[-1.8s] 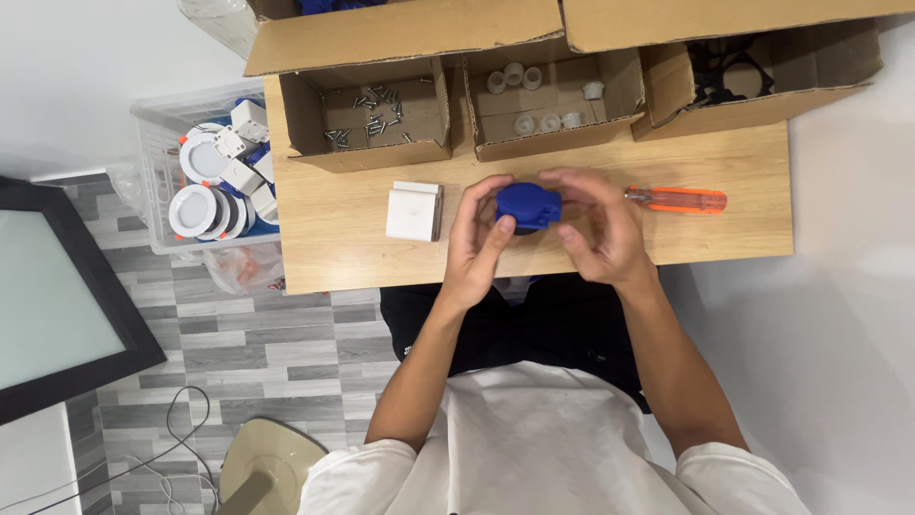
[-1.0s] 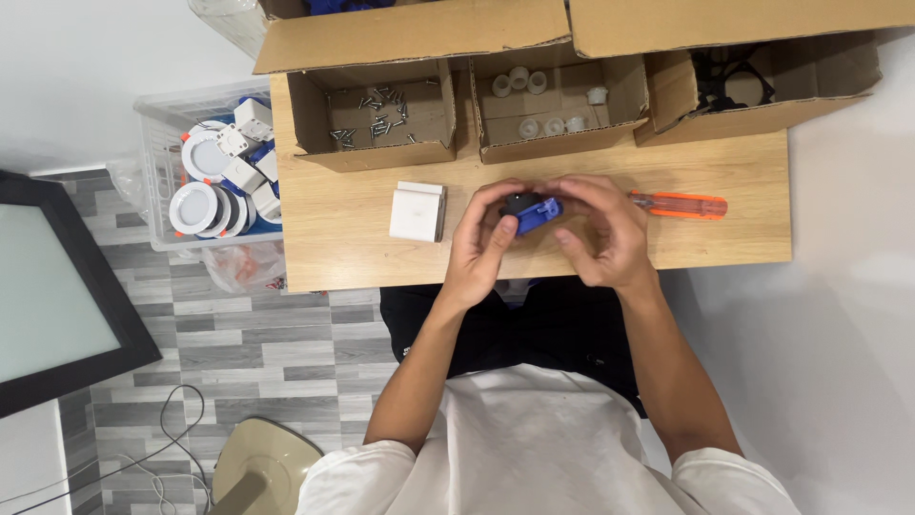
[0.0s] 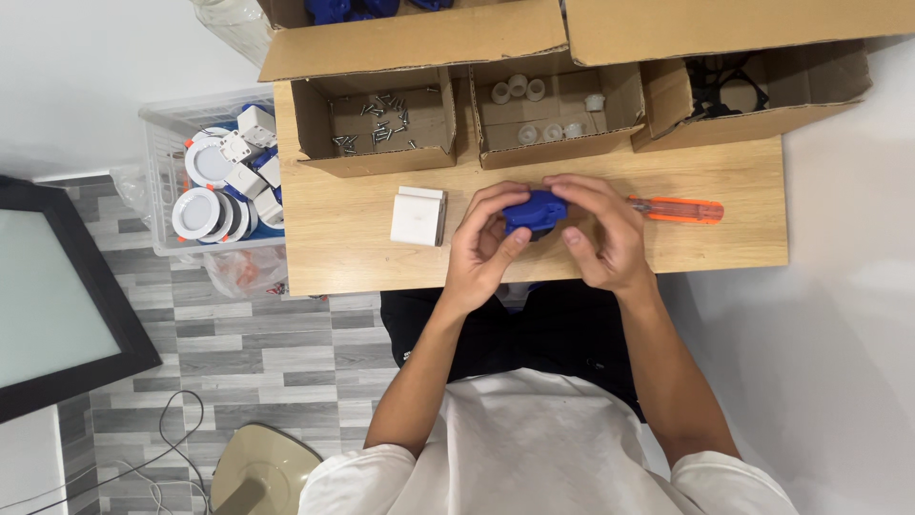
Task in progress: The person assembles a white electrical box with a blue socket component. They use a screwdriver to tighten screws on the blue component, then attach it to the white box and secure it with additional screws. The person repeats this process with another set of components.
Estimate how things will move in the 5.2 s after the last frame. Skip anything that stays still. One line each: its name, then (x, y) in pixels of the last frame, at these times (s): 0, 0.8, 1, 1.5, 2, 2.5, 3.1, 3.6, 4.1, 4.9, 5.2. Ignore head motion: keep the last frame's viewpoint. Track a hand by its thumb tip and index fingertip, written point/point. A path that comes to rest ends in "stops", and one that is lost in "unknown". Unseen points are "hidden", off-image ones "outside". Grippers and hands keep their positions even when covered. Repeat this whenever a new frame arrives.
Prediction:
blue socket with black back: (533, 213) (532, 206) (532, 205) (528, 214) (487, 125) outside hidden hidden hidden hidden hidden
white electrical box: (417, 216) (417, 216) (417, 216) (417, 216) (417, 216) (417, 216) (421, 216) (518, 219) (523, 212) (517, 211) (524, 213)
left hand: (533, 236)/(531, 200) (518, 226)/(519, 189) (527, 232)/(522, 194) (541, 248)/(524, 195) (504, 164)/(475, 103) (411, 34)/(385, 6) (461, 254)/(415, 193) (540, 278)/(496, 213) (529, 260)/(502, 178) (529, 259)/(512, 201) (529, 264)/(516, 185)
right hand: (568, 229)/(555, 192) (554, 235)/(556, 199) (571, 223)/(561, 190) (552, 221)/(551, 201) (607, 238)/(579, 201) (592, 228)/(567, 210) (575, 227)/(551, 214) (555, 247)/(547, 197) (538, 246)/(561, 195) (531, 254)/(550, 179) (536, 262)/(555, 187)

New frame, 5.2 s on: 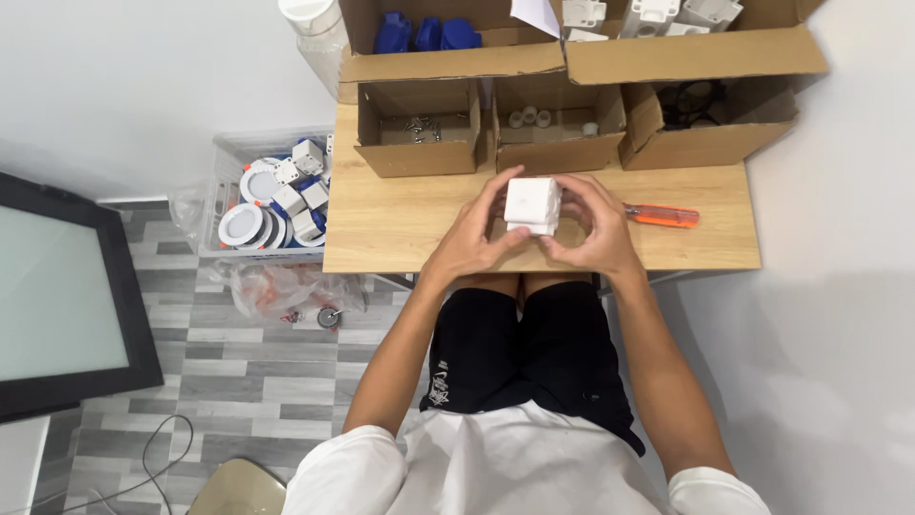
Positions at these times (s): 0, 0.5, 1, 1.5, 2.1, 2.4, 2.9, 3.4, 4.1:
left hand: (534, 239)/(526, 175) (534, 239)/(527, 194) (538, 240)/(522, 169) (527, 239)/(521, 176) (525, 244)/(528, 180) (537, 243)/(518, 173) (535, 241)/(519, 178) (529, 246)/(528, 192) (535, 240)/(522, 178)

